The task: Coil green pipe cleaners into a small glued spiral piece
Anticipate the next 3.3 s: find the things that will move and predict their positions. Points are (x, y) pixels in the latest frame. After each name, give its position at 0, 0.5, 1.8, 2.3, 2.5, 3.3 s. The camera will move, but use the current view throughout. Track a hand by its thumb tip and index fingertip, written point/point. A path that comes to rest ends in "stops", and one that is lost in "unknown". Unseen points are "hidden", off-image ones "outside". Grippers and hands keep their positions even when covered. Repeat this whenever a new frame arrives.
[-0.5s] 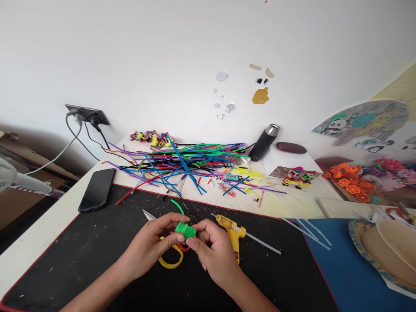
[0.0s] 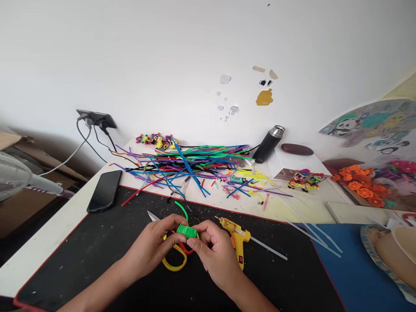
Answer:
green pipe cleaner coil: (187, 231) (188, 227) (192, 224) (185, 234) (182, 239) (183, 240)
left hand: (185, 234)/(186, 232) (184, 227)/(188, 227) (189, 223)/(194, 220) (148, 204)/(154, 202) (101, 186)/(103, 183) (119, 182)/(101, 182)
right hand: (187, 237)/(190, 237) (190, 232)/(192, 232) (192, 229)/(195, 231) (187, 238)/(188, 239) (183, 244)/(185, 244) (185, 245)/(184, 244)

